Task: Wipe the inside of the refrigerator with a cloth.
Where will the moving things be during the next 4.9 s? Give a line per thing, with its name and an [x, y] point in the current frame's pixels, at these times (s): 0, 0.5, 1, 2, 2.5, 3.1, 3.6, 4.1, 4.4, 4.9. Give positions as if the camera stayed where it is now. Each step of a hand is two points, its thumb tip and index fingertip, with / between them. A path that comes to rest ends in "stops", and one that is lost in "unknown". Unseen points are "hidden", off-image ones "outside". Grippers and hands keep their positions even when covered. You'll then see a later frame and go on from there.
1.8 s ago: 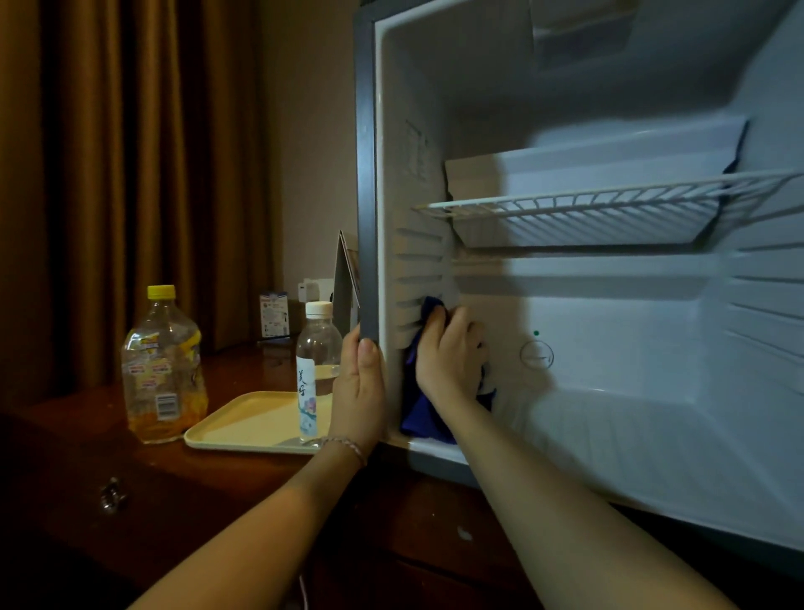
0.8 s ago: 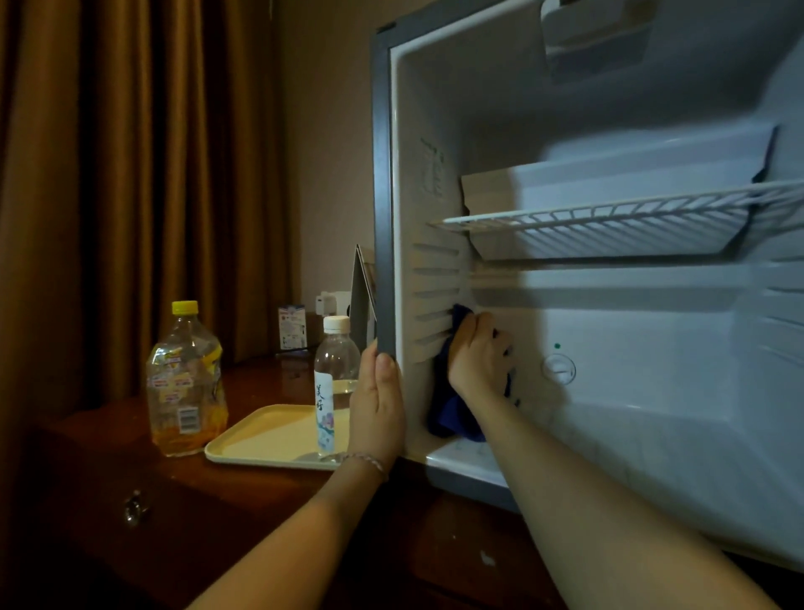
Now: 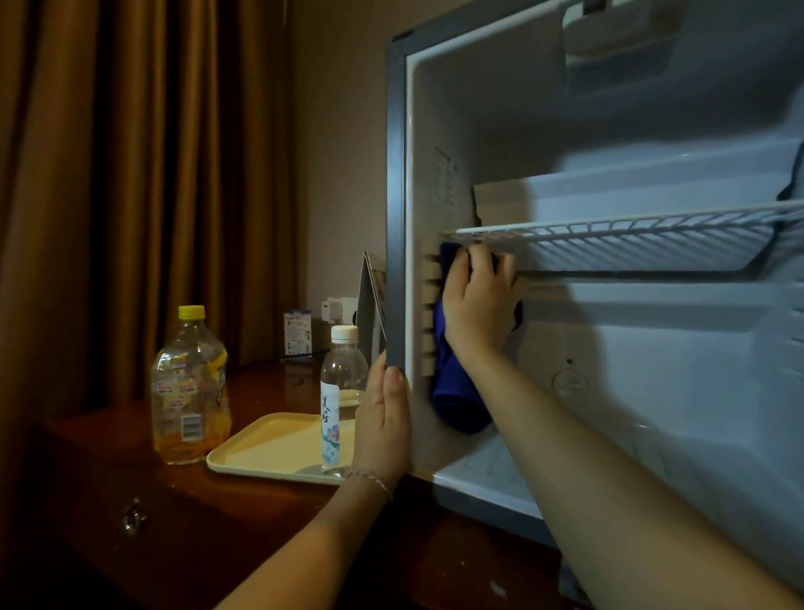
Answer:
blue cleaning cloth: [457, 358] [442, 366] [461, 357] [458, 350] [445, 381] [446, 325] [475, 345] [525, 373] [597, 380] [588, 385]
left hand: [397, 364]/[388, 350] [395, 366]/[395, 351] [394, 365]/[393, 351] [390, 368]/[398, 366] [390, 370]/[410, 378] [392, 368]/[409, 370] [389, 364]/[410, 382] [393, 367]/[411, 368] [395, 368]/[410, 366] [393, 364]/[407, 356]
right hand: [466, 256]/[464, 261] [445, 278]/[444, 273] [467, 265]/[467, 276] [453, 271]/[455, 275] [450, 306]/[452, 310] [440, 247]/[445, 254] [462, 286]/[472, 286] [523, 364]/[521, 346] [616, 363]/[623, 348] [586, 327]/[597, 327]

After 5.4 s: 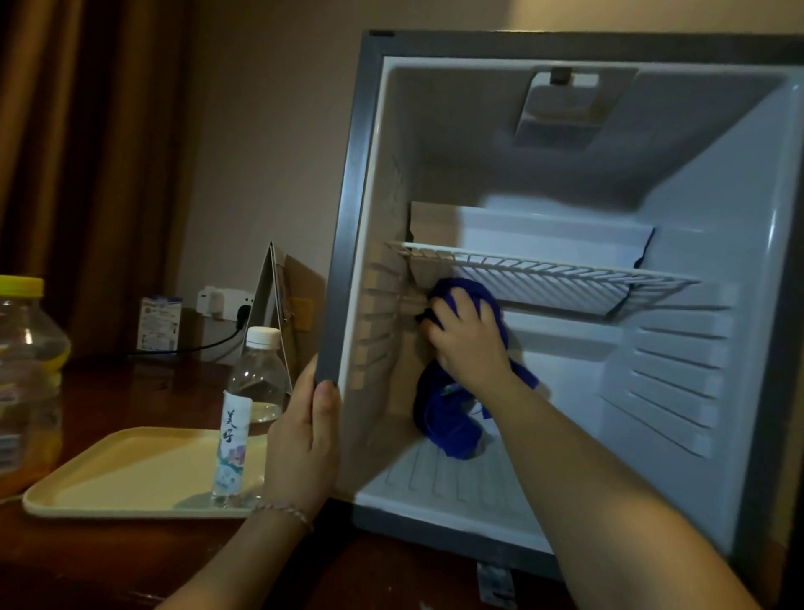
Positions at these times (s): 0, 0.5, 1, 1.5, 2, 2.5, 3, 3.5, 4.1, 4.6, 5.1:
blue cleaning cloth: [455, 375] [516, 388] [480, 361] [538, 399] [518, 394] [493, 387] [549, 400] [485, 384] [478, 384] [379, 409] [377, 412]
left hand: [326, 378]/[334, 377] [327, 380]/[331, 378] [326, 382]/[331, 354] [325, 381]/[332, 360] [325, 381]/[329, 354] [326, 383]/[333, 365] [326, 383]/[331, 356] [326, 384]/[332, 357] [325, 378]/[334, 363] [333, 310]/[351, 307] [337, 304]/[359, 306]
right hand: [446, 343]/[435, 324] [521, 331]/[527, 325] [423, 325]/[417, 303] [529, 329]/[539, 315] [491, 318]/[502, 312] [464, 325]/[465, 307] [543, 327]/[557, 311] [459, 324]/[460, 307] [476, 297]/[483, 300] [374, 293]/[373, 287] [376, 299]/[373, 293]

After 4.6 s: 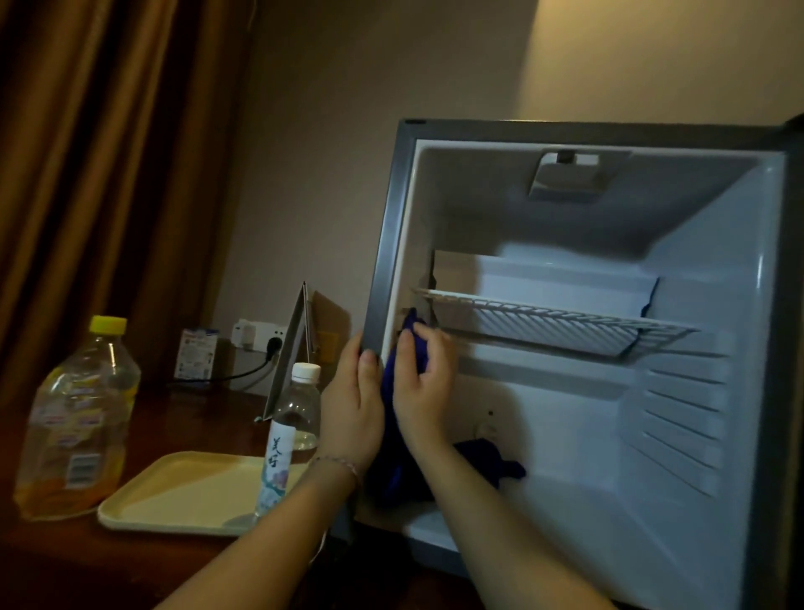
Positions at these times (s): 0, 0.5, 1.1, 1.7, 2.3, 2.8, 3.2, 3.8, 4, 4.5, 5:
blue cleaning cloth: [408, 440] [407, 443] [417, 467] [426, 488] [427, 287] [423, 238] [419, 263] [413, 257] [411, 289] [417, 242] [414, 262]
left hand: [371, 351]/[388, 349] [374, 345]/[392, 347] [371, 348]/[383, 348] [377, 290]/[394, 303] [377, 218]/[402, 266] [390, 173]/[407, 226] [397, 159]/[408, 217] [392, 177]/[407, 229] [396, 167]/[399, 233] [385, 186]/[410, 234] [393, 176]/[409, 236]
right hand: [405, 335]/[403, 329] [406, 340]/[403, 334] [411, 379]/[411, 385] [399, 470]/[419, 457] [437, 251]/[443, 263] [432, 198]/[441, 212] [431, 229]/[440, 239] [432, 205]/[437, 226] [434, 227]/[434, 252] [436, 196]/[434, 210] [429, 216]/[433, 221]

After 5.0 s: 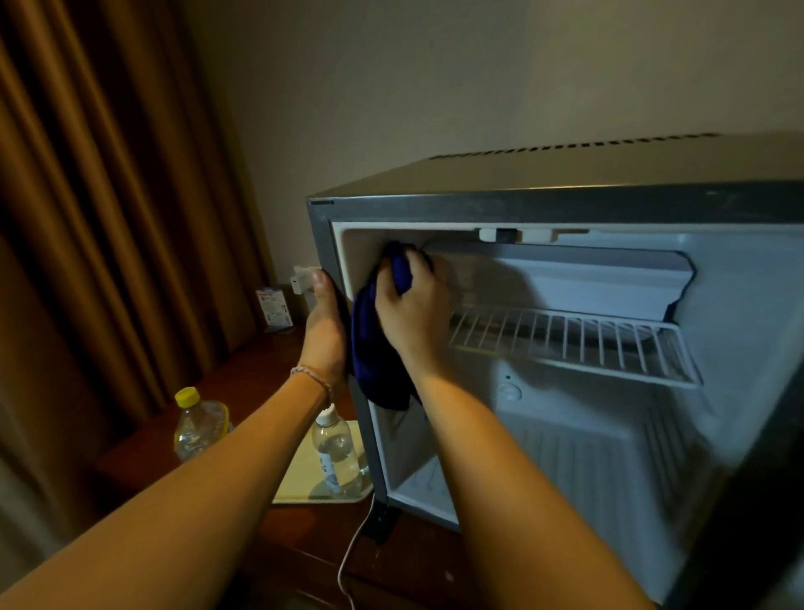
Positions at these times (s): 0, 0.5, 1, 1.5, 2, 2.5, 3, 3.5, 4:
blue cleaning cloth: [377, 330] [453, 343] [502, 350] [501, 358] [445, 313] [441, 289] [444, 283] [464, 283] [548, 286]
left hand: [323, 267]/[372, 286] [315, 262]/[341, 283] [316, 269]/[347, 280] [316, 274]/[355, 288] [318, 276]/[356, 323] [324, 283]/[355, 324] [326, 295]/[361, 326] [325, 296]/[356, 327] [329, 307]/[358, 330]
right hand: [383, 269]/[396, 257] [487, 319]/[499, 306] [528, 322]/[550, 312] [475, 325]/[506, 341] [433, 261]/[446, 261] [413, 293]/[429, 255] [432, 278]/[434, 257] [433, 280]/[446, 242] [528, 276]/[552, 240]

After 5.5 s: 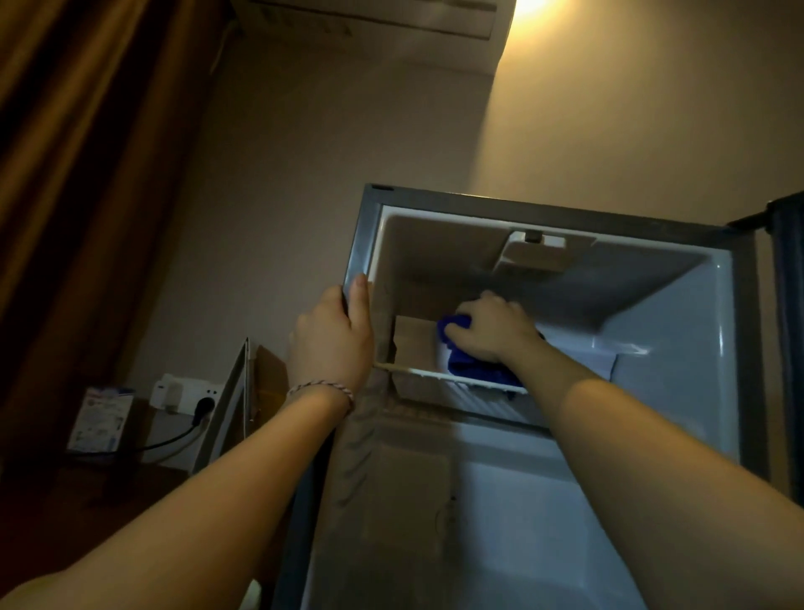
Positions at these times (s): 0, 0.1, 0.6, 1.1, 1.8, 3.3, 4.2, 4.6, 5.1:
blue cleaning cloth: [475, 352] [451, 343] [528, 364] [498, 356] [467, 342] [567, 364] [547, 341] [590, 365] [640, 358]
left hand: [360, 275]/[364, 316] [359, 277]/[363, 317] [360, 275]/[365, 320] [360, 275]/[362, 319] [357, 276]/[362, 318] [441, 347]/[406, 301] [564, 314]/[552, 328] [599, 328]/[568, 348] [637, 311]/[611, 332]
right hand: [445, 324]/[454, 324] [420, 327]/[431, 319] [524, 336]/[536, 330] [479, 326]/[478, 327] [442, 316]/[439, 306] [569, 365]/[565, 352] [506, 378]/[524, 326] [642, 416]/[648, 337] outside

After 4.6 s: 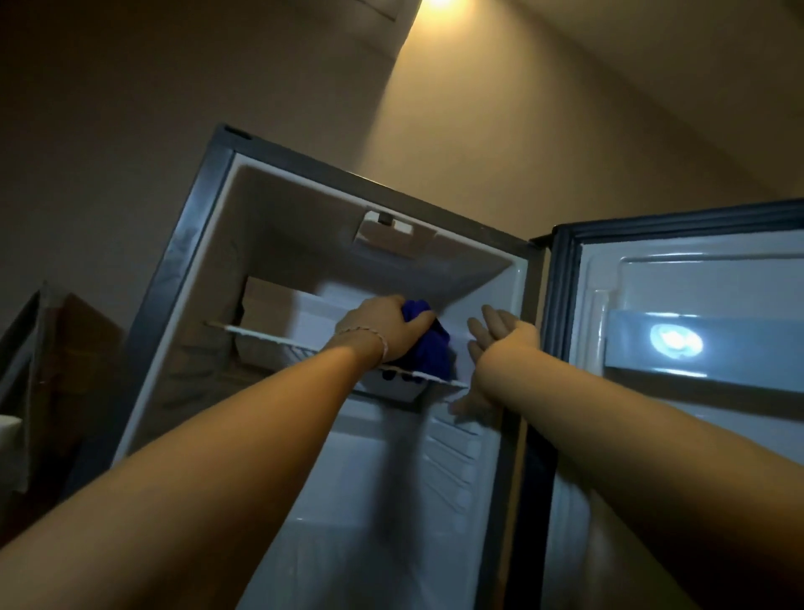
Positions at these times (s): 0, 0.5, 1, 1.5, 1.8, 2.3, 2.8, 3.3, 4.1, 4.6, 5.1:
blue cleaning cloth: [422, 342] [459, 338] [459, 332] [483, 328] [480, 310] [456, 311] [474, 330] [462, 309] [495, 322] [469, 314] [497, 338]
left hand: [433, 310]/[408, 326] [461, 299]/[442, 315] [442, 283]/[438, 303] [477, 277]/[473, 301] [494, 263]/[487, 282] [454, 275]/[432, 281] [485, 295]/[469, 312] [462, 275]/[451, 289] [493, 280]/[486, 306] [459, 274]/[456, 291] [501, 318]/[494, 334]
right hand: [453, 385]/[470, 323] [563, 283]/[603, 207] [568, 250]/[629, 237] [531, 274]/[596, 225] [526, 276]/[593, 236] [529, 276]/[590, 237] [526, 274]/[592, 230] [530, 276]/[593, 228] [527, 274]/[593, 221] stops

